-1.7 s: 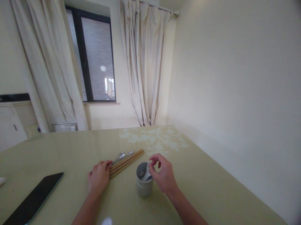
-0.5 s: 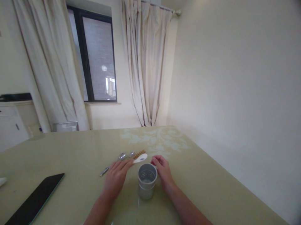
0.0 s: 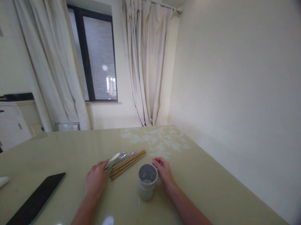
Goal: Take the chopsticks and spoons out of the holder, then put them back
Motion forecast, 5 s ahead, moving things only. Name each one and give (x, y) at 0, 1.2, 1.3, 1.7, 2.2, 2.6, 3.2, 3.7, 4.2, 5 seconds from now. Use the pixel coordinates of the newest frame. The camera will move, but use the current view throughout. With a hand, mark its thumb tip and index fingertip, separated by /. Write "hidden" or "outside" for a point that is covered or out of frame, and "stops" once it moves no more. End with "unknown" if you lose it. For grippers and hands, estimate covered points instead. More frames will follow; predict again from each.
wooden chopstick: hidden hidden (135, 162) (149, 161) (169, 148) (158, 161) (152, 163) stops
wooden chopstick: hidden hidden hidden hidden hidden hidden (138, 155) (161, 152) (161, 158) (154, 163)
left hand: (100, 169)/(108, 161) (125, 170)/(127, 171) (126, 171)/(127, 172) (136, 169)/(138, 170) (125, 167)/(127, 163) (124, 168)/(125, 169) (130, 165)/(132, 167) (133, 167)/(137, 165) (123, 168)/(124, 167) (139, 171)/(141, 172)
right hand: (153, 159)/(153, 162) (156, 157)/(148, 166) (156, 157)/(148, 166) (150, 159)/(147, 164) (175, 147)/(173, 144) (159, 157)/(158, 154) (158, 155)/(151, 161) (162, 151)/(160, 155) (162, 154)/(160, 159) (150, 161)/(149, 166)

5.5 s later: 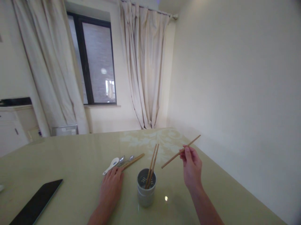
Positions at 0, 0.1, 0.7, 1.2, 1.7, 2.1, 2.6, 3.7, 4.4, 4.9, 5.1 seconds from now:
wooden chopstick: (181, 152) (180, 152) (154, 166) hidden hidden hidden hidden hidden hidden hidden hidden
wooden chopstick: hidden hidden (139, 160) (155, 159) (170, 157) (158, 159) (156, 162) hidden hidden hidden hidden
wooden chopstick: hidden hidden hidden hidden hidden hidden (136, 161) (170, 152) (158, 165) stops
wooden chopstick: hidden hidden hidden hidden hidden hidden hidden (131, 161) (132, 161) (155, 159) (176, 149)
left hand: (120, 173)/(122, 170) (121, 173)/(123, 172) (132, 170)/(134, 169) (136, 171)/(140, 171) (121, 172)/(122, 170) (120, 172)/(123, 170) (127, 169)/(130, 169) (124, 171)/(127, 167) (123, 169)/(125, 170) (134, 170)/(137, 167) (118, 171)/(120, 163)
right hand: (186, 147)/(183, 147) (184, 148)/(181, 147) (158, 160)/(155, 170) (155, 158)/(153, 162) (175, 151)/(171, 150) (160, 158)/(155, 164) (156, 164)/(155, 170) (174, 149)/(171, 148) (164, 156)/(160, 160) (158, 156)/(156, 159) (177, 148)/(175, 149)

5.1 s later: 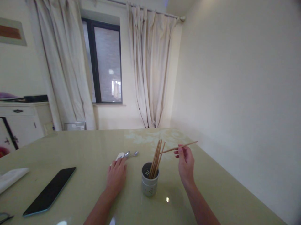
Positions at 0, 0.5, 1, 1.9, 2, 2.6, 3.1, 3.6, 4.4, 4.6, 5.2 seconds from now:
slender metal spoon: (132, 155) (132, 155) (132, 155) (132, 161) (132, 160) (145, 164) (188, 157) (156, 165) hidden hidden (146, 157)
large metal spoon: (126, 156) (126, 156) (126, 156) (126, 156) (126, 156) (126, 156) (126, 156) (126, 156) (137, 153) (141, 148) (151, 152)
wooden chopstick: (179, 147) (167, 156) (162, 161) (163, 161) (163, 161) (163, 161) (163, 161) hidden hidden hidden hidden
left hand: (124, 164)/(126, 158) (121, 165)/(122, 161) (118, 165)/(121, 163) (123, 165)/(127, 162) (124, 165)/(127, 165) (141, 167)/(143, 169) (122, 167)/(123, 162) (116, 167)/(118, 163) (134, 162)/(134, 161) (128, 161)/(130, 157) (119, 167)/(120, 162)
right hand: (180, 146)/(178, 147) (170, 152)/(165, 156) (168, 154)/(161, 165) (163, 155)/(160, 165) (163, 155)/(160, 165) (155, 158)/(154, 161) (203, 147)/(203, 148) (160, 157)/(159, 161) (139, 152)/(139, 150) (144, 144)/(143, 146) (155, 144)/(154, 147)

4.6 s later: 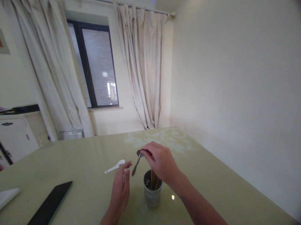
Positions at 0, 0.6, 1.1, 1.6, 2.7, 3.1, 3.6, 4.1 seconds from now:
grey utensil holder: (152, 190) (152, 190) (152, 190) (152, 190) (152, 190) (152, 185) (152, 180) (156, 178)
white ceramic spoon: (117, 166) (119, 167) (121, 169) (119, 164) (156, 155) (152, 172) (190, 154) (190, 154)
large metal spoon: (137, 161) (147, 162) (151, 174) (151, 172) (188, 145) stops
left hand: (127, 170)/(130, 165) (119, 176)/(120, 170) (120, 174)/(121, 173) (119, 168)/(120, 167) (152, 185)/(127, 172) (152, 185)/(140, 169) (155, 187)/(146, 167) (155, 189)/(147, 168)
right hand: (143, 151)/(141, 154) (154, 149)/(154, 153) (153, 167)/(153, 171) (155, 168)/(150, 170) (162, 145)/(157, 145) (153, 163)/(153, 165) (158, 147)/(160, 156) (150, 179)/(155, 161)

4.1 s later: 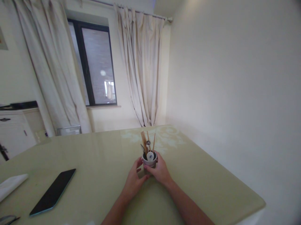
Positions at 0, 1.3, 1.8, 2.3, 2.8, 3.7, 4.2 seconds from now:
grey utensil holder: (150, 164) (179, 150) (179, 150) (179, 150) (179, 150) (177, 148) (144, 165)
right hand: (145, 166)/(150, 151) (131, 189)/(130, 181) (129, 186)/(129, 180) (130, 196)/(131, 180) (133, 183)/(135, 177) (171, 147)/(180, 144) (140, 170)/(147, 150)

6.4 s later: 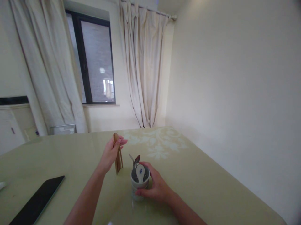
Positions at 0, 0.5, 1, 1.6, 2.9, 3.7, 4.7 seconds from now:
grey utensil holder: (140, 182) (141, 182) (140, 183) (141, 178) (145, 178) stops
slender metal spoon: (133, 161) (133, 161) (133, 161) (133, 161) (133, 161) (133, 161) (141, 136)
bundle of wooden chopsticks: (118, 153) (112, 173) (111, 179) (114, 173) (114, 174) (116, 171) (110, 174)
left hand: (122, 136)/(122, 138) (127, 155)/(127, 157) (127, 164)/(125, 159) (116, 176)/(117, 171) (119, 177)/(109, 171) (122, 170)/(124, 162) (129, 158)/(132, 152)
right hand: (137, 197)/(139, 164) (137, 196)/(139, 164) (136, 196)/(139, 164) (136, 187)/(143, 159) (138, 186)/(147, 162) (152, 162)/(155, 150) (147, 131)/(144, 129)

